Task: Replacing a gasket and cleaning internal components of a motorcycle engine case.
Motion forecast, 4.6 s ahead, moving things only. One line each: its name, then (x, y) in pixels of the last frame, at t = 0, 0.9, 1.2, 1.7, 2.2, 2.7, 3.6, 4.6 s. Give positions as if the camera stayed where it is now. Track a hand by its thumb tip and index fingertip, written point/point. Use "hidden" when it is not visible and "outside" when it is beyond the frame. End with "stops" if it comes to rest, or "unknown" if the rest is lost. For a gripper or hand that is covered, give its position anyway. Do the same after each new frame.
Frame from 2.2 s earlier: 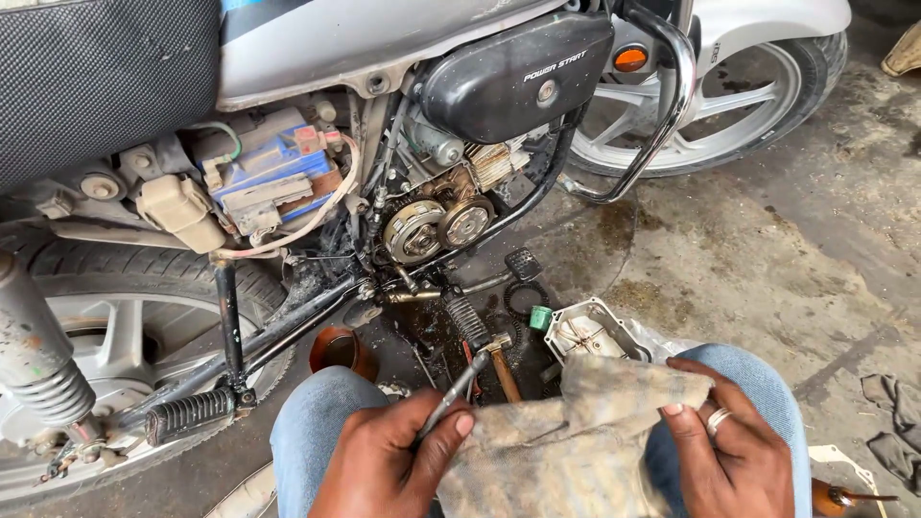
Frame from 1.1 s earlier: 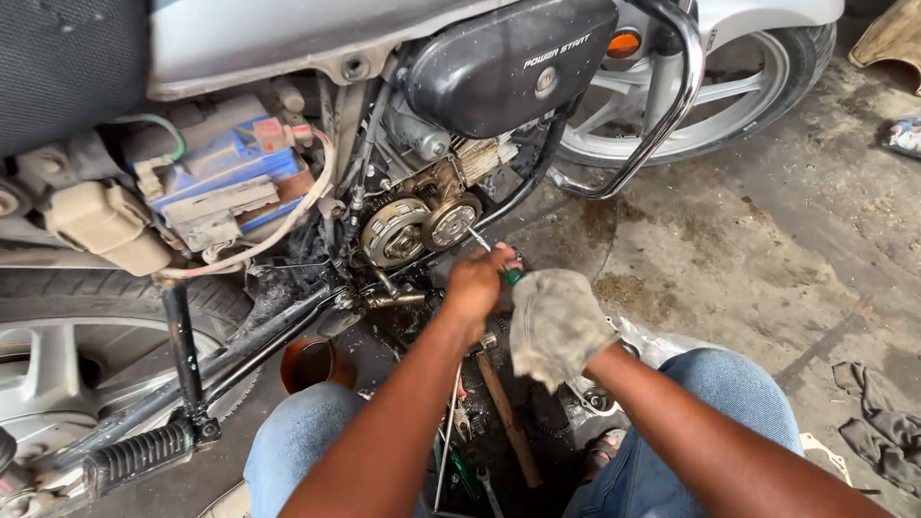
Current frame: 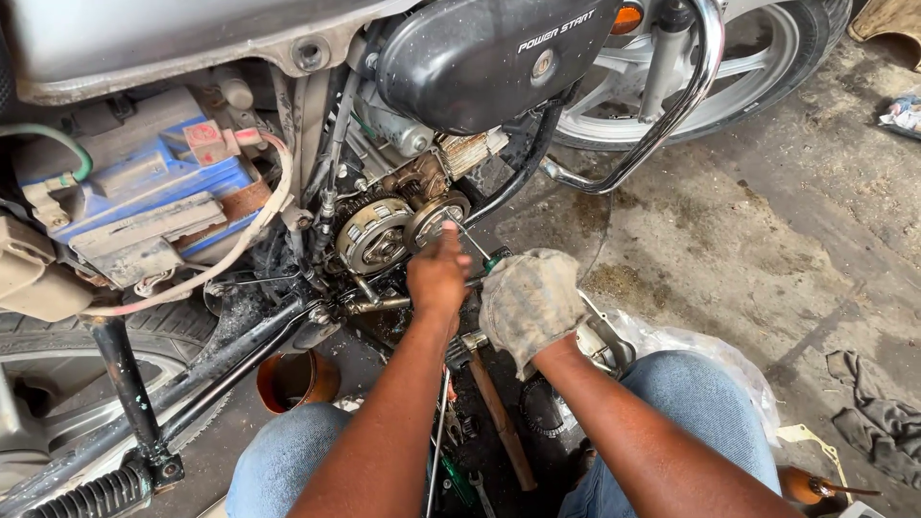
grey-beige cleaning rag: (530, 302) (529, 308) (515, 328) (512, 322) (518, 318) (509, 305) (520, 300) (544, 291)
green-handled screwdriver: (485, 256) (495, 263) (472, 275) (474, 275) (477, 277) (471, 266) (485, 254) (500, 249)
left hand: (464, 230)/(474, 247) (453, 217)/(460, 249) (477, 265)/(466, 252) (468, 260)/(448, 245) (439, 214)/(444, 243) (426, 209)/(441, 222) (484, 251)/(470, 234) (430, 210)/(436, 242)
right hand: (499, 306)/(508, 300) (501, 322)/(511, 305) (485, 321)/(492, 314) (487, 327)/(494, 324) (493, 308)/(499, 305) (497, 309)/(504, 299) (503, 291)/(510, 286) (527, 289)/(542, 268)

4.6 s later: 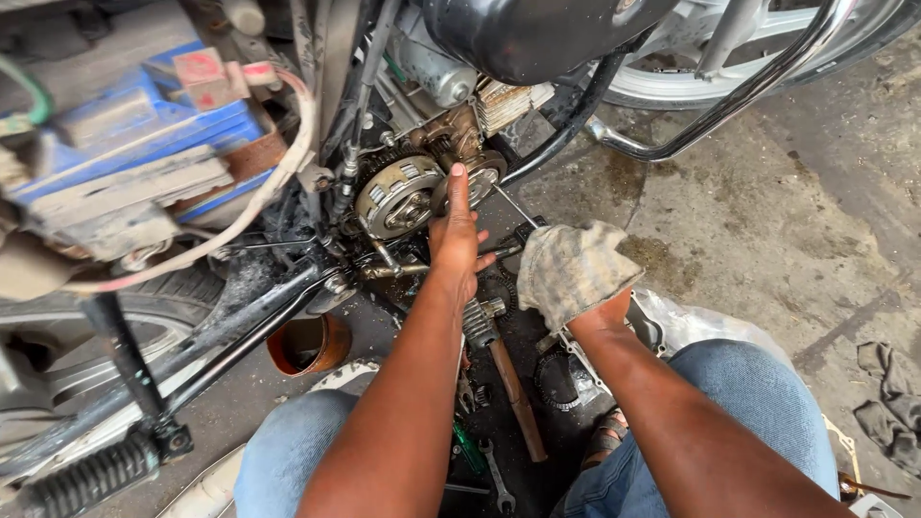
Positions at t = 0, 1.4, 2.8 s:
grey-beige cleaning rag: (576, 270) (542, 304) (811, 292)
green-handled screwdriver: (530, 220) (496, 255) (497, 467)
left hand: (459, 171)/(458, 207) (476, 218)/(474, 214) (510, 462)/(498, 459)
right hand: (556, 267)/(574, 245) (517, 289)/(543, 252) (839, 243)/(806, 217)

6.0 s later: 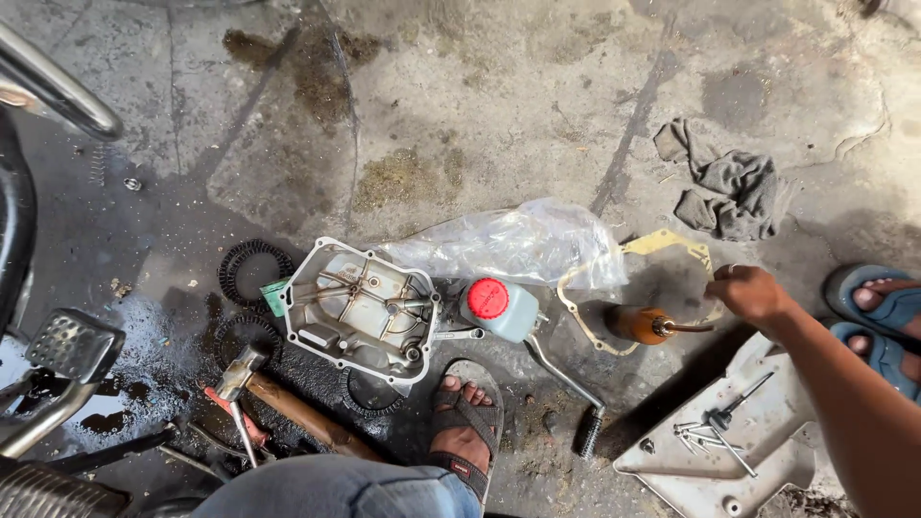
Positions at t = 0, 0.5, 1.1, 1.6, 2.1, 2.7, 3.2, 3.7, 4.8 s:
thin cream and green gasket: (640, 288) (769, 368) hidden hidden hidden hidden hidden hidden hidden
right hand: (720, 287)/(723, 281) (821, 347)/(813, 349) unknown

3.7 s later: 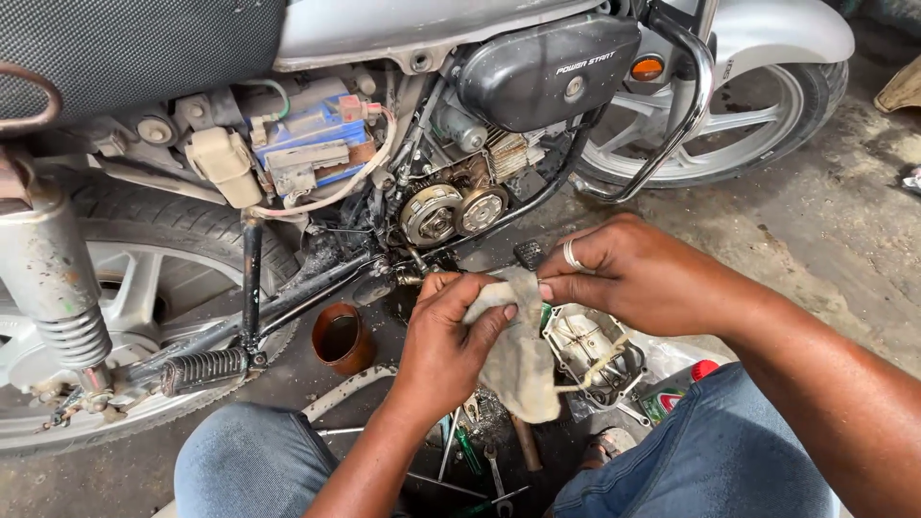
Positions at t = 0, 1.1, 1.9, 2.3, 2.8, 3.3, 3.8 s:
grey-beige cleaning rag: (518, 342) (509, 316) (512, 324) (470, 362) (456, 354) (462, 333) (353, 428)
thin cream and green gasket: (576, 338) (572, 337) (564, 336) (571, 319) (553, 313) (561, 318) (561, 222)
left hand: (513, 316)/(505, 292) (527, 294)/(522, 254) (507, 331)/(518, 309) (476, 349)/(494, 328) (464, 319)/(466, 303) (484, 301)/(480, 290) (398, 343)/(404, 329)
right hand: (552, 299)/(544, 287) (567, 301)/(559, 287) (552, 319)/(557, 292) (588, 289)/(595, 280) (618, 270)/(620, 250) (525, 287)/(527, 294) (597, 193)/(583, 201)

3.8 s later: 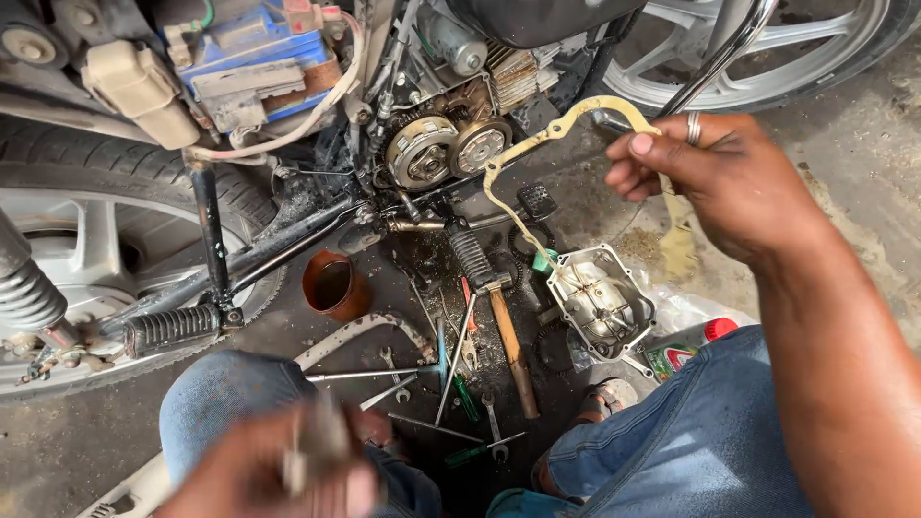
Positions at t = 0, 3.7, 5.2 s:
thin cream and green gasket: (583, 187) hidden (510, 299)
right hand: (632, 150)/(612, 160) (552, 270)/(553, 270) (532, 291)/(552, 272)

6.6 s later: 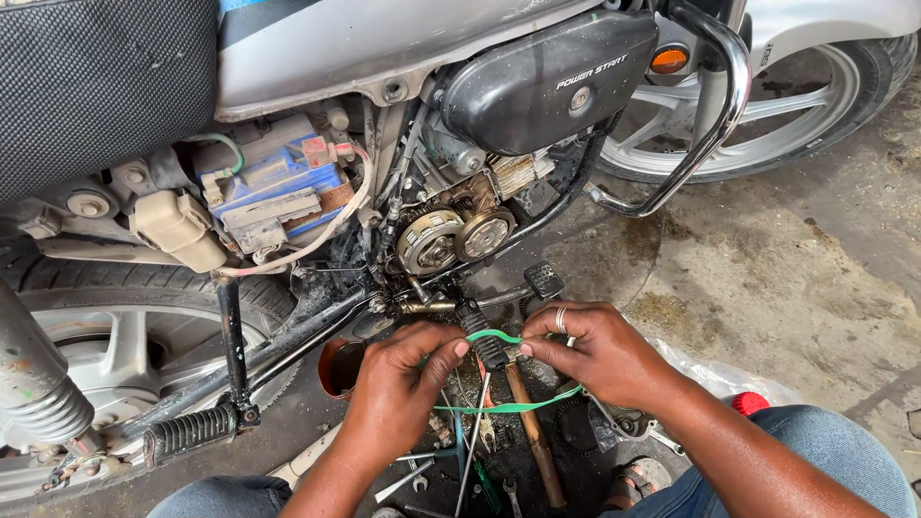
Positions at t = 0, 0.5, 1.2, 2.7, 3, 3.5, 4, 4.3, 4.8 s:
thin cream and green gasket: (507, 371) (492, 343) (481, 343) (500, 333) (502, 350) (502, 346) (514, 334) (530, 312) (520, 334)
left hand: (466, 349)/(466, 345) (433, 319)/(438, 313) (434, 326)/(437, 318) (486, 325)/(474, 333) (485, 327)/(475, 333) (477, 327)/(472, 330) (470, 331)/(463, 332) (444, 340)/(443, 337) (497, 309)/(488, 306)
right hand: (525, 354)/(523, 343) (559, 308)/(556, 301) (520, 321)/(521, 311) (520, 302)/(520, 299) (532, 291)/(529, 286) (538, 291)/(534, 286) (543, 279)/(539, 277) (570, 263)/(567, 261) (527, 296)/(525, 290)

